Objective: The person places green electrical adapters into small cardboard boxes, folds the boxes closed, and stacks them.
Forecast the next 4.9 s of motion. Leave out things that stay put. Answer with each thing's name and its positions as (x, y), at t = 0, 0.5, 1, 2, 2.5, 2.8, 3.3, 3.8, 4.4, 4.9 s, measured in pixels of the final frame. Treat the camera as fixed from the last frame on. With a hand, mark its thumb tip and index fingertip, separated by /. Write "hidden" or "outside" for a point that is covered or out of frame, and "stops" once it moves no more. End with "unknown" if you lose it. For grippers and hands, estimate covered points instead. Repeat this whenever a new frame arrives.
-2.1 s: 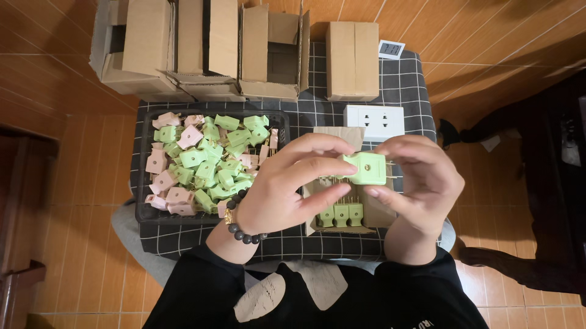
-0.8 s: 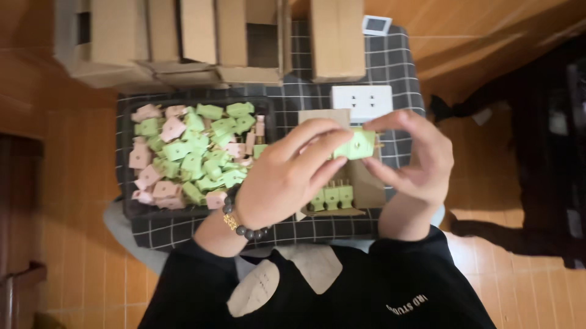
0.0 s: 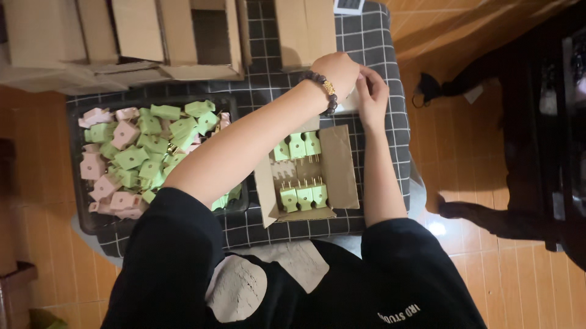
green plug adapter: hidden hidden (360, 83) (350, 91) (343, 96) (288, 150) hidden hidden (284, 152) (284, 152)
left hand: (352, 78)/(347, 84) (331, 78)/(335, 77) (353, 71)/(361, 85) (376, 75)/(366, 82) (341, 101)/(361, 89) (288, 141)/(293, 134) (282, 135)/(284, 139) (289, 146)/(277, 134) (191, 122)/(188, 118) (235, 155)/(227, 124)
right hand: (359, 75)/(354, 66) (358, 75)/(357, 64) (365, 69)/(358, 64) (372, 74)/(363, 73) (369, 75)/(364, 66) (370, 75)/(361, 65) (370, 76)/(362, 67) (369, 79)/(363, 70) (370, 81)/(367, 70) (310, 234)/(332, 188)

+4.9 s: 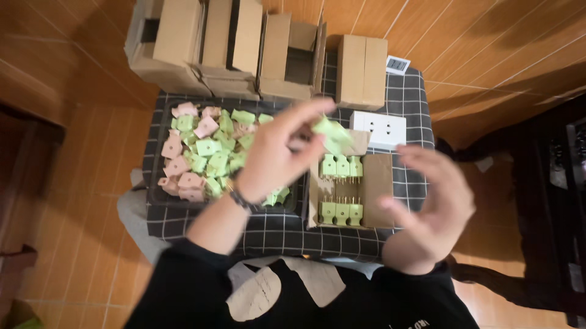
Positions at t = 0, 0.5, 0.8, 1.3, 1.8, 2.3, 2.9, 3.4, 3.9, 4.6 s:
green plug adapter: (332, 134) (360, 155) (352, 149) (356, 153) (355, 156) (359, 159) (361, 155) (361, 164) (360, 166) (358, 157)
left hand: (324, 134)/(332, 105) (342, 167)/(350, 139) (335, 153)/(345, 131) (342, 170)/(341, 139) (342, 162)/(347, 139) (356, 176)/(357, 141) (360, 166)/(365, 135) (361, 186)/(354, 149) (363, 182)/(364, 147) (356, 180)/(350, 138)
right hand: (377, 198)/(401, 161) (364, 171)/(376, 143) (359, 166)/(368, 141) (370, 167)/(365, 142) (364, 178)/(374, 147) (364, 169)/(370, 139) (370, 170)/(381, 140) (370, 183)/(375, 160) (350, 184)/(362, 161) (362, 176)/(373, 150)

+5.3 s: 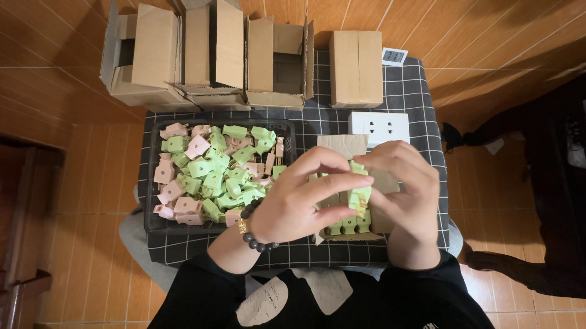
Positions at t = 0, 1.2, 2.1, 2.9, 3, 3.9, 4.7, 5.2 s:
green plug adapter: (359, 187) (359, 179) (347, 178) (347, 185) (349, 188) hidden hidden (383, 110)
left hand: (361, 211)/(367, 178) (341, 186)/(346, 173) (352, 191)/(348, 158) (358, 207)/(354, 166) (356, 211)/(355, 172) (394, 118)/(392, 111) (403, 113)/(401, 114) (373, 99)/(386, 114)
right hand: (351, 184)/(356, 163) (373, 187)/(380, 176) (366, 190)/(374, 166) (356, 200)/(360, 168) (359, 198)/(364, 170) (407, 109)/(404, 101) stops

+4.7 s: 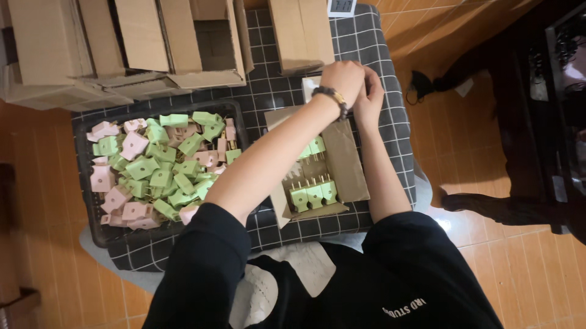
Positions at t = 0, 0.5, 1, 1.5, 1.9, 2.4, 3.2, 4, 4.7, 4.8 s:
green plug adapter: hidden (339, 89) (336, 92) (333, 96) (330, 99) (299, 183) hidden (297, 198) (274, 224) (274, 224)
left hand: (357, 79)/(356, 81) (319, 70)/(337, 85) (355, 79)/(339, 85) (348, 77)/(332, 86) (330, 92)/(326, 83) (308, 169)/(300, 157) (296, 169)/(300, 177) (302, 167)/(301, 161) (268, 203)/(278, 188) (267, 203)/(278, 190)
right hand: (360, 73)/(356, 62) (359, 75)/(355, 66) (361, 75)/(357, 68) (358, 76)/(355, 67) (356, 76)/(353, 68) (355, 78)/(352, 68) (357, 80)/(353, 70) (357, 80)/(353, 71) (328, 232)/(363, 204) (326, 231)/(363, 204)

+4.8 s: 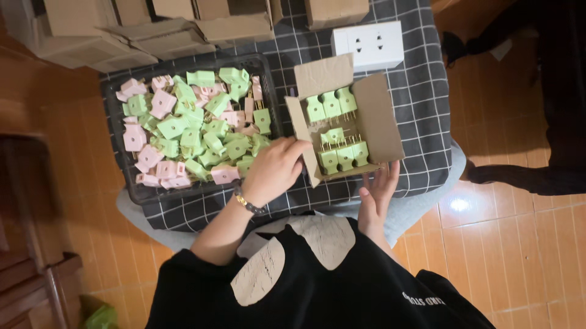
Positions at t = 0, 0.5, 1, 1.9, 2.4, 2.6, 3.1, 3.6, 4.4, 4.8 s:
small cardboard box of adapters: (342, 130) (349, 135) (350, 131) (354, 132) (352, 134) (353, 133) (363, 138) (369, 137) (383, 102) outside
left hand: (297, 159)/(310, 146) (356, 189)/(363, 169) (339, 192)/(341, 167) (319, 151)/(340, 125) (321, 130)/(350, 104) (326, 148)/(335, 130) (330, 151)/(343, 138) (331, 157)/(351, 129) (319, 139)/(321, 86) (262, 155)/(242, 114)
right hand: (361, 185)/(400, 157) (392, 144)/(413, 105) (424, 138)/(417, 105) (377, 152)/(389, 138) (374, 148)/(429, 102) (376, 148)/(405, 110) (366, 197)/(385, 146) (372, 200)/(390, 158) (414, 127)/(435, 103) outside

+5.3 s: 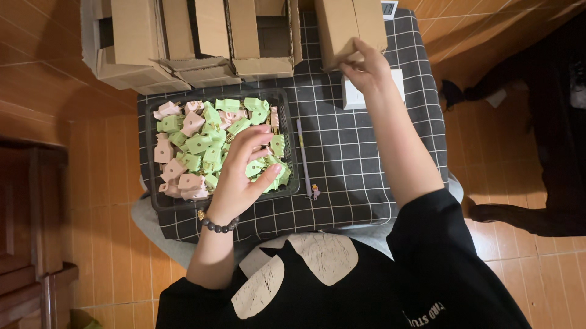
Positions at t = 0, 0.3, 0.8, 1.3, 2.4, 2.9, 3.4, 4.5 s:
empty open cardboard box: (262, 27) (262, 27) (251, 25) (373, 116) (373, 158) (376, 151) (364, 163) (346, 149)
left hand: (278, 165)/(273, 135) (283, 166)/(284, 145) (257, 63)/(256, 61) (363, 190)/(374, 190) (340, 177)/(354, 156) (355, 147)/(356, 106) (345, 130)/(343, 130) (212, 137)/(207, 126)
right hand: (357, 41)/(357, 48) (349, 39)/(357, 46) (349, 116)/(334, 105) (439, 198)/(410, 162) (363, 212)/(385, 157) (362, 213)/(370, 189) (368, 209)/(377, 194) (375, 147)/(377, 126)

